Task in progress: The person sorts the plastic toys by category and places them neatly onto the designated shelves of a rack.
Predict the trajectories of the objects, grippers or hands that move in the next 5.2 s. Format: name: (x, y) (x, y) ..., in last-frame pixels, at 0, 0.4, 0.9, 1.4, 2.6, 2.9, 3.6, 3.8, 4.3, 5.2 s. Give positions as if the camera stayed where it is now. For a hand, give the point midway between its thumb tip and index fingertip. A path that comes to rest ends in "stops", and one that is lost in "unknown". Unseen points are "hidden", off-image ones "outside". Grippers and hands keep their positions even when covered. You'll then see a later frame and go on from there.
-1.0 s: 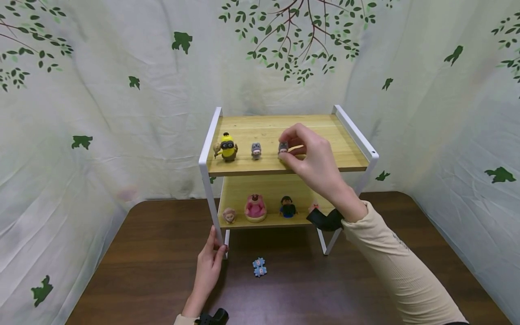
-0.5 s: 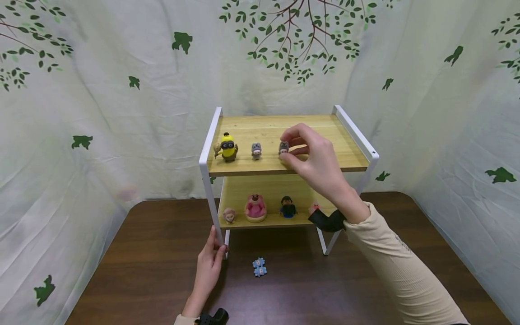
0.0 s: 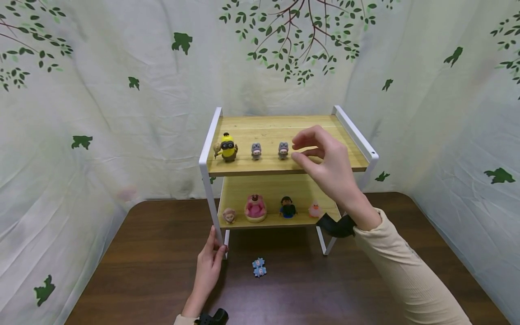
right hand: (285, 149) (292, 157) (296, 170) (293, 186) (278, 215) (275, 223) (273, 244) (271, 249) (264, 259) (254, 270)

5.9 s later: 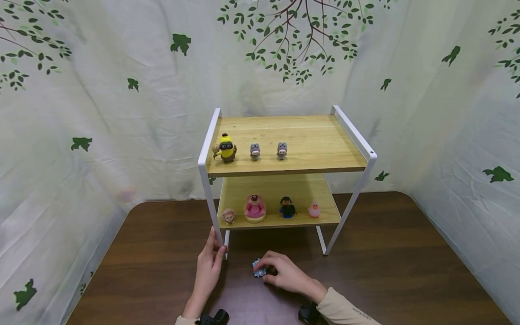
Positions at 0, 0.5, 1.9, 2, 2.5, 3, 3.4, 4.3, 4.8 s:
small light blue toy figure: (260, 273) (261, 276) (269, 269) (270, 268) (274, 260) (278, 253) (282, 245) (290, 226) (296, 214)
right hand: (250, 273) (252, 276) (259, 270) (260, 268) (263, 259) (268, 251) (272, 245) (281, 225) (288, 214)

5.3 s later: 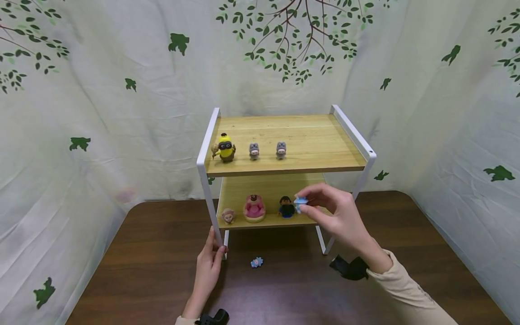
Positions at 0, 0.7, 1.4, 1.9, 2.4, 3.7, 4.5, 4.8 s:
small light blue toy figure: (301, 204) (309, 183) (313, 164) (314, 155) (311, 152) stops
right hand: (292, 205) (302, 184) (305, 164) (305, 154) (303, 151) (301, 149) (315, 163) (316, 171)

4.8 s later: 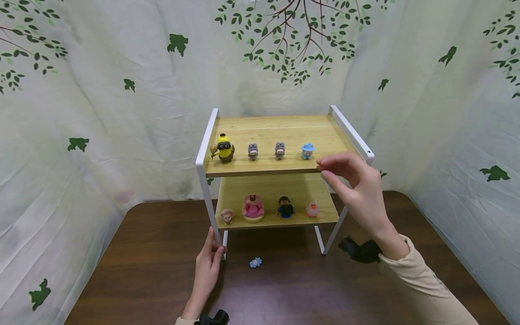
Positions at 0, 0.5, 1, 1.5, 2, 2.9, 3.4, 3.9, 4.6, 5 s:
right hand: (314, 170) (305, 186) (294, 203) (286, 218) (278, 232) (266, 246) (263, 254) (258, 261) (253, 262) (249, 263)

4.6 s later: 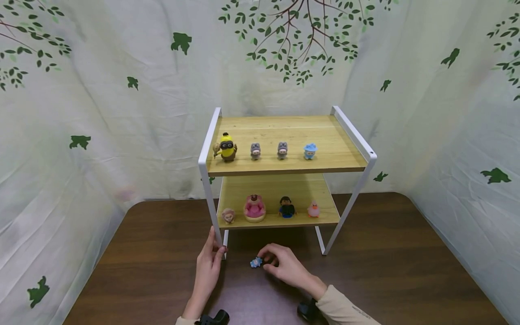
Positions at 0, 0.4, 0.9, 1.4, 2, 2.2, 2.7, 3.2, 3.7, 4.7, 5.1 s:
small light blue toy figure: (257, 263) (256, 262) (256, 262) (257, 263) (260, 264) (263, 264) (267, 264) (271, 262) (275, 257) (285, 243) (291, 236)
right hand: (253, 261) (250, 262) (248, 263) (248, 264) (251, 264) (253, 263) (256, 262) (260, 260) (264, 254) (275, 239) (281, 233)

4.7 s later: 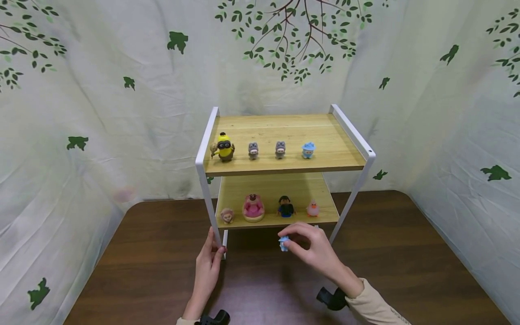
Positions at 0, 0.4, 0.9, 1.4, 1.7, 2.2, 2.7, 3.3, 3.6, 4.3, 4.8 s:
small light blue toy figure: (284, 244) (290, 237) (298, 226) (304, 217) (308, 210) (322, 194) (331, 178) (337, 162) (337, 155) (333, 150) (333, 150)
right hand: (274, 239) (280, 233) (288, 222) (294, 215) (300, 209) (312, 192) (324, 177) (330, 160) (329, 153) (324, 147) (325, 146)

